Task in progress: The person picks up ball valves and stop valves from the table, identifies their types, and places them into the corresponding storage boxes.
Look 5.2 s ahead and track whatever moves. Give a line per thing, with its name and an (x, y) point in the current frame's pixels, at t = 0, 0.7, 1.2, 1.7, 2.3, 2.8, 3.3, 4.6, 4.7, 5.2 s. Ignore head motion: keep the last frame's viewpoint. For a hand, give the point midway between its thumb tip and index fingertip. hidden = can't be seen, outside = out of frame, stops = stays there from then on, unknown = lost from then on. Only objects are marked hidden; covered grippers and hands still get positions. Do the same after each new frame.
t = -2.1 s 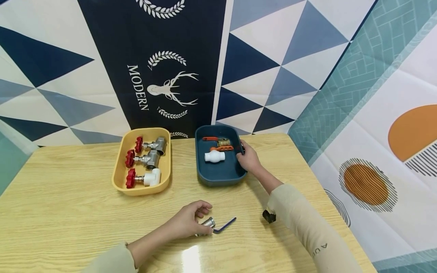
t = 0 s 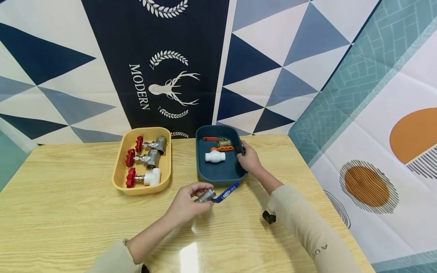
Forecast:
steel ball valve with blue lever handle: (212, 197) (208, 164) (209, 153) (210, 144) (211, 141) (209, 139) (210, 138) (216, 138) stops
left hand: (220, 195) (214, 164) (214, 152) (217, 144) (216, 141) (215, 139) (215, 137) (221, 136) stops

